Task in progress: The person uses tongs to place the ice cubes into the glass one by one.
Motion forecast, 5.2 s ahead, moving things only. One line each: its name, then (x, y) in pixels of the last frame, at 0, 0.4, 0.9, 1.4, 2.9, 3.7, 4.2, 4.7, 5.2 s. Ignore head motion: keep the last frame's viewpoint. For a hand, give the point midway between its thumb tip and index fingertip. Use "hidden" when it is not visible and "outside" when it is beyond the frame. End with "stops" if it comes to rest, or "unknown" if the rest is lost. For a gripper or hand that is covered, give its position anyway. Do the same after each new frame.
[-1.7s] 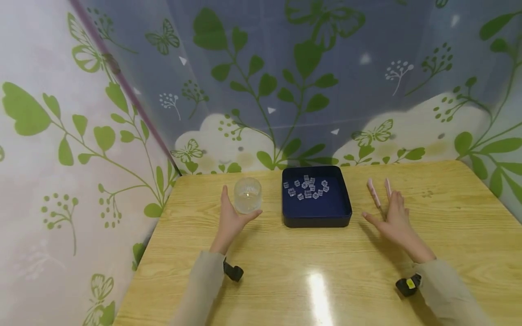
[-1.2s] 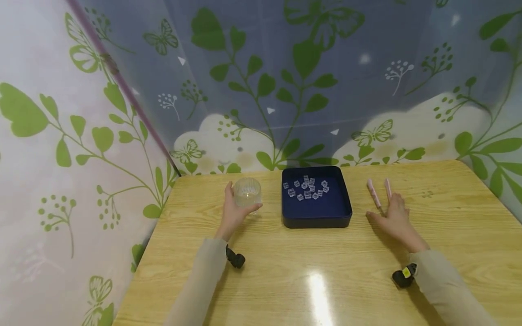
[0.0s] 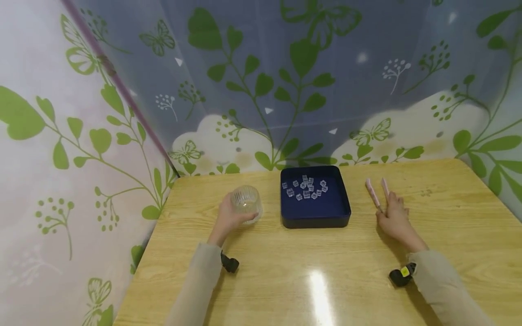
clear ribbed glass: (245, 205) (249, 214) (253, 223) (261, 232) (315, 266) (326, 280) stops
pink tongs: (381, 197) (383, 196) (379, 193) (373, 187) (346, 183) (338, 185) (326, 188) (318, 196) (316, 197)
left hand: (249, 200) (252, 209) (256, 219) (263, 227) (316, 260) (322, 271) (321, 275) stops
right hand: (376, 199) (381, 197) (380, 194) (374, 193) (354, 188) (346, 189) (333, 191) (325, 196) (323, 197)

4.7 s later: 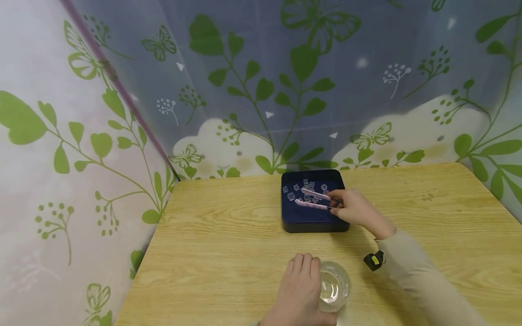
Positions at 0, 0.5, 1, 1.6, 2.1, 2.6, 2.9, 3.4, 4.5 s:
pink tongs: (319, 200) (317, 200) (316, 204) (316, 204) (318, 203) (323, 205) (330, 207) (343, 222) (362, 278)
clear ice cube: (299, 200) (299, 200) (300, 202) (299, 201) (300, 199) (304, 200) (308, 202) (314, 215) (325, 270)
right hand: (326, 200) (324, 201) (323, 204) (324, 204) (326, 203) (334, 205) (340, 209) (354, 225) (375, 280)

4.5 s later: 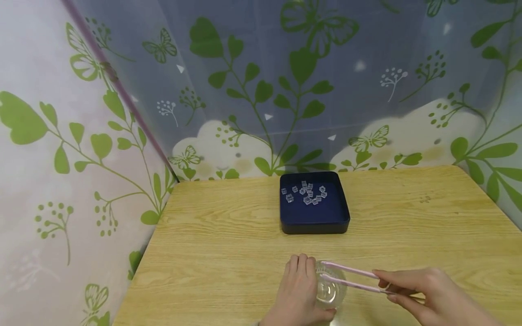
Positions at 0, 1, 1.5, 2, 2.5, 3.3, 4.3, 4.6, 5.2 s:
pink tongs: (359, 279) (361, 269) (348, 233) (332, 205) (323, 197) (321, 202) (320, 201) stops
right hand: (372, 280) (372, 270) (361, 235) (344, 207) (333, 198) (335, 205) (333, 205) (330, 201) (331, 198)

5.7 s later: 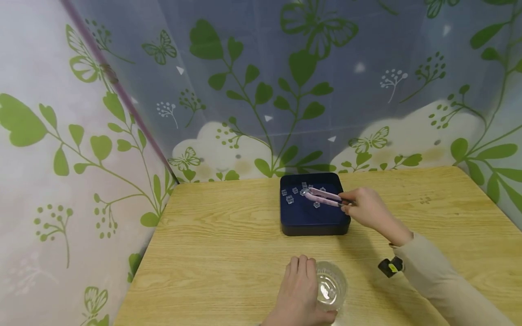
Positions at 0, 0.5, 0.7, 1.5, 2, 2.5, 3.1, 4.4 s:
pink tongs: (326, 197) (331, 199) (333, 202) (347, 232) (355, 264) (360, 282) (359, 281) (354, 243)
clear ice cube: (305, 192) (310, 191) (311, 195) (315, 223) (319, 256) (323, 274) hidden hidden
right hand: (336, 199) (342, 200) (344, 204) (359, 234) (369, 264) (372, 281) (371, 279) (363, 243)

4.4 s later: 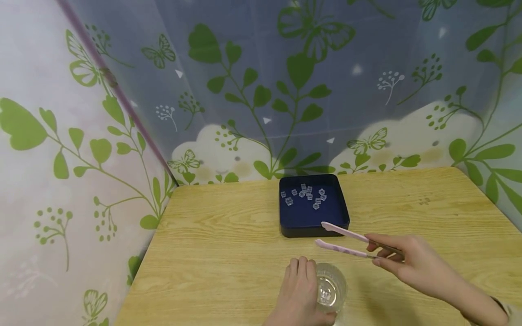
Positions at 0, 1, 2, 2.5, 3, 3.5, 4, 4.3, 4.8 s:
pink tongs: (352, 244) (338, 209) (330, 210) (327, 211) (327, 212) (327, 211) (327, 209) (330, 208) (336, 214)
right hand: (362, 244) (348, 211) (337, 209) (336, 210) (335, 211) (335, 210) (335, 209) (338, 208) (347, 214)

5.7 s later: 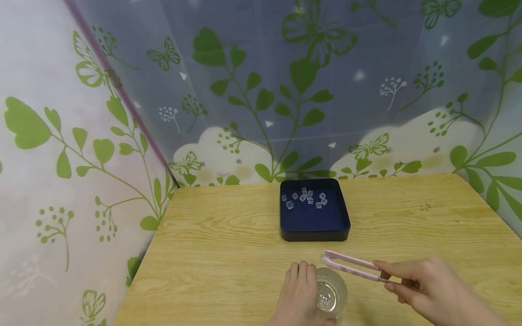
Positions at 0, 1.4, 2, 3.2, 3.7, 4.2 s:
pink tongs: (359, 268) (357, 275) (346, 254) (328, 227) (319, 213) (309, 205)
right hand: (372, 269) (370, 277) (358, 257) (339, 231) (328, 217) (318, 207)

